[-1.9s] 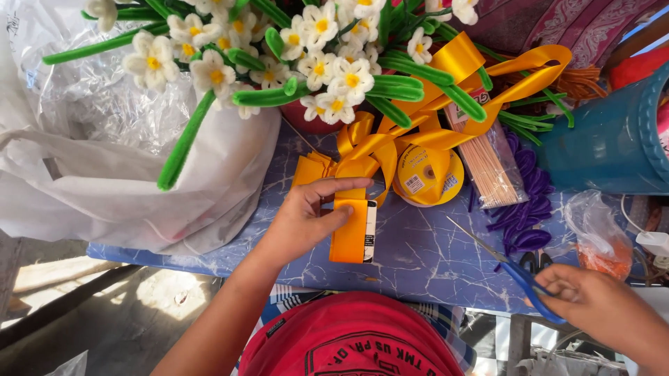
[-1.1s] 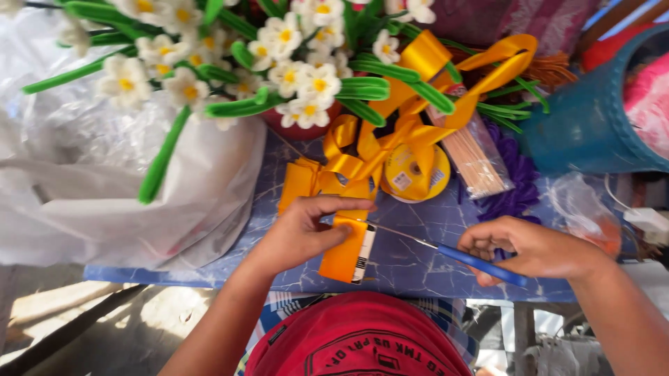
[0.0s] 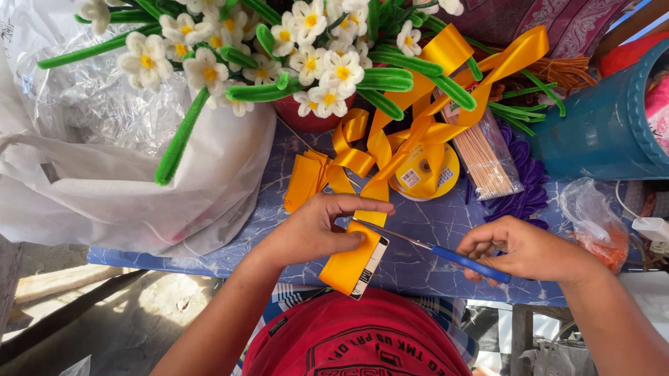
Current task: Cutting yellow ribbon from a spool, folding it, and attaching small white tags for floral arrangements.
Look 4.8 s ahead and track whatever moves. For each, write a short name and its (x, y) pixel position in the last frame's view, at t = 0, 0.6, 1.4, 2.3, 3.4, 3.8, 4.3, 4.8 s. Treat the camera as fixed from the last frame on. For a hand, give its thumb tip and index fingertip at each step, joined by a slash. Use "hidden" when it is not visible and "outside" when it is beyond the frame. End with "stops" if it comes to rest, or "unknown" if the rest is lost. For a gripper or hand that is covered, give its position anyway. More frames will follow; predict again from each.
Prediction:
blue-handled scissors: (431, 249) (444, 204) (439, 192) (439, 192) (439, 192) (439, 192) (437, 201) (437, 208)
small white printed card: (367, 265) (380, 268) (404, 230) (399, 229) (388, 223) (393, 214) (405, 242) (405, 242)
folded yellow ribbon bundle: (349, 259) (354, 266) (388, 220) (382, 229) (366, 224) (346, 212) (348, 214) (337, 212)
long yellow satin ribbon: (391, 162) (396, 145) stops
left hand: (359, 239)/(391, 209) (358, 247)/(376, 184) (378, 238)/(388, 227) (374, 220)/(382, 211) (370, 219)/(373, 236) (351, 201)/(357, 214) (359, 209)/(367, 208) (339, 207)/(354, 209)
right hand: (467, 271)/(457, 270) (444, 236)/(456, 221) (401, 215)/(400, 219) (399, 232)/(393, 229) (384, 223)/(391, 236) (406, 216)/(406, 225) (434, 230)/(441, 230) (442, 248)/(450, 234)

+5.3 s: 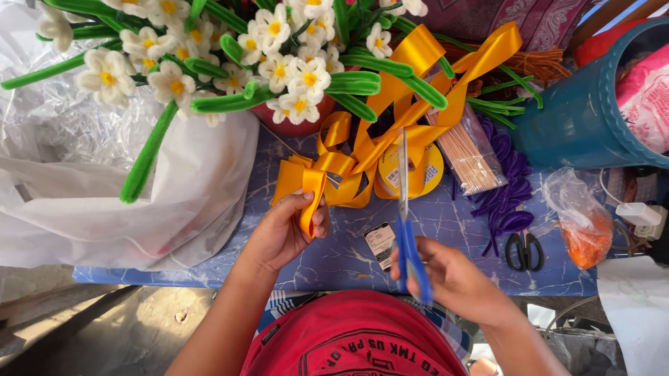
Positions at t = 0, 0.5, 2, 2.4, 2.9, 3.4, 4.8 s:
blue-handled scissors: (405, 225) (398, 242) (390, 245) (421, 220) (419, 221) (453, 192) (393, 248)
folded yellow ribbon bundle: (311, 202) (310, 186) (336, 216) (350, 234) (371, 256) (364, 200) (341, 213)
left hand: (313, 196)/(318, 200) (311, 182)/(314, 187) (343, 221)/(337, 235) (353, 244)/(358, 249) (366, 257)/(371, 255) (360, 203)/(365, 188) (341, 213)/(346, 211)
right hand: (414, 288)/(392, 259) (427, 271)/(389, 303) (429, 264)/(397, 299) (400, 268)/(400, 259) (386, 256)/(396, 234) (380, 219)/(402, 202) (441, 275)/(400, 289)

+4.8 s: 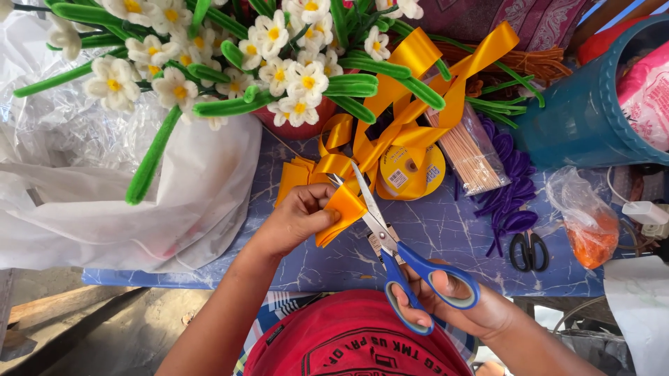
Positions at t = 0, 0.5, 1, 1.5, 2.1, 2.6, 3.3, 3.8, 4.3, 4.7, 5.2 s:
blue-handled scissors: (390, 248) (387, 242) (406, 209) (429, 227) (440, 234) stops
folded yellow ribbon bundle: (341, 214) (348, 222) (333, 213) (336, 210) (355, 230) (358, 232) (342, 242) (340, 240) (294, 187) (290, 191) (290, 191)
left hand: (340, 214)/(345, 212) (348, 222)/(352, 221) (336, 216)/(331, 210) (347, 214)/(349, 206) (371, 229)/(372, 212) (366, 234)/(369, 218) (361, 222)/(369, 236) (351, 236)/(356, 232) (295, 193)/(286, 184) (334, 218)/(331, 209) (338, 224)/(347, 227)
right hand: (438, 275)/(399, 289) (430, 267)/(392, 278) (421, 247)/(416, 233) (452, 241)/(449, 227) (369, 227)/(370, 228) (374, 224)/(374, 230) (368, 230)/(367, 230) (361, 227)/(354, 225) (379, 231)/(371, 222) (384, 226)/(375, 221) (381, 244)/(379, 223)

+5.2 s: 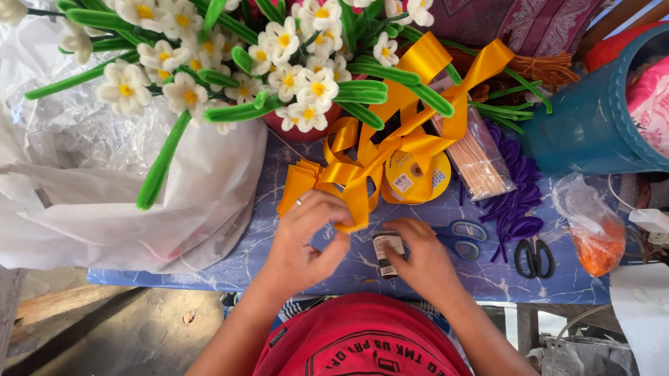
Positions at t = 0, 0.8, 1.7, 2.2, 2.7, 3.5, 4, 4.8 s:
small white printed card: (389, 254) (389, 254) (389, 254) (389, 254) (389, 254) (389, 254) (387, 263) (420, 229)
long yellow satin ribbon: (382, 157) (391, 153) (420, 182) (408, 232) (393, 182) (363, 159) (380, 163) (367, 165)
left hand: (346, 227)/(355, 231) (352, 265)/(367, 258) (379, 166)/(377, 164) (399, 250)/(400, 200) (288, 261)/(270, 273) (199, 248)/(195, 231) (330, 255)/(337, 254) (395, 298)/(389, 292)
right hand: (387, 248)/(385, 226) (483, 74)/(482, 86) (496, 200)/(484, 199) (427, 231)/(424, 233) (517, 104)/(517, 108) (493, 152)/(507, 137) (387, 270)/(399, 247) (430, 229)/(428, 213)

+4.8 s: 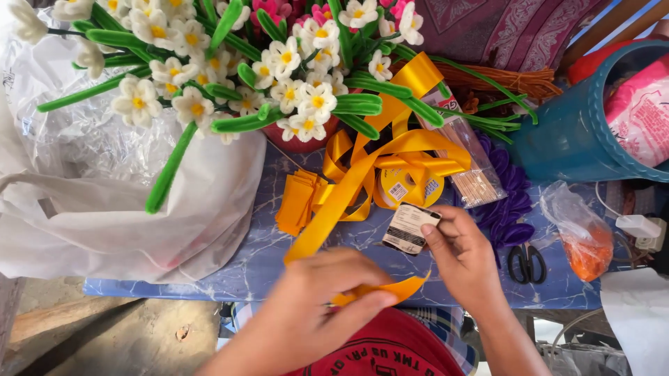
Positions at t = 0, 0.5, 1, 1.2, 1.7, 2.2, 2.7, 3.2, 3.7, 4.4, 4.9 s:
small white printed card: (411, 229) (398, 244) (401, 220) (414, 204) (412, 209) (373, 269) (372, 264) (370, 261) (371, 274) (380, 253) (377, 248)
left hand: (389, 296)/(384, 292) (380, 241)/(375, 233) (392, 250)/(379, 249) (386, 261)/(377, 266) (368, 247)/(378, 245) (362, 234)/(382, 225) (369, 236)/(384, 218) (366, 232)/(381, 213) (371, 238)/(385, 215) (364, 219)/(385, 210) (362, 224)/(377, 202)
right hand: (423, 234)/(421, 218) (407, 236)/(396, 227) (414, 214)/(410, 206) (431, 199)/(428, 189) (431, 202)/(427, 196) (383, 253)/(380, 230) (387, 254)/(388, 237) (396, 253)/(386, 238) (393, 277)/(384, 270) (386, 261)/(380, 255) (403, 253)/(391, 231)

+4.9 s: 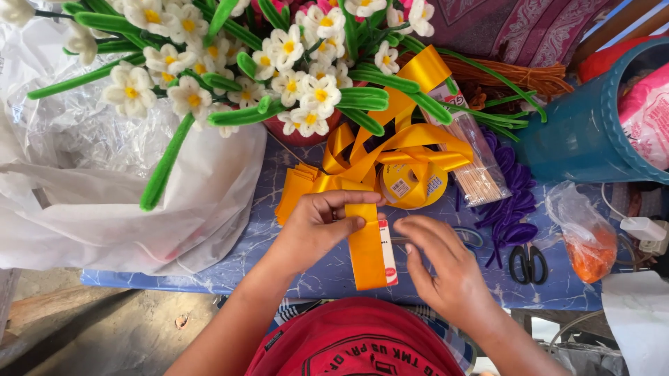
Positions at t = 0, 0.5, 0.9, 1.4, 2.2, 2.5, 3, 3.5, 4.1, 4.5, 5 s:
small white printed card: (383, 252) (391, 245) (388, 249) (395, 248) (393, 255) (391, 258) (395, 248) (401, 238) (390, 242) (402, 262) (393, 257)
long yellow satin ribbon: (368, 162) (368, 159) (370, 161) (380, 166) (374, 174) (369, 172) (370, 178) (369, 176) (358, 171) (381, 179) (388, 185)
left hand: (365, 222)/(381, 201) (375, 216)/(394, 212) (369, 216)/(383, 199) (377, 219)/(395, 210) (377, 223)/(394, 204) (372, 220)/(384, 195) (379, 222)/(397, 210) (378, 214)/(400, 214) (371, 216)/(385, 200) (381, 220)/(399, 210) (380, 221)/(397, 208)
right hand: (407, 253)/(395, 231) (397, 247)/(395, 243) (406, 260)/(390, 251) (396, 251)/(404, 229) (393, 260)/(401, 271) (412, 255)/(400, 243) (399, 250)/(405, 255) (405, 250)/(408, 249) (413, 249)/(406, 228) (415, 265)/(406, 259) (402, 249)/(408, 249)

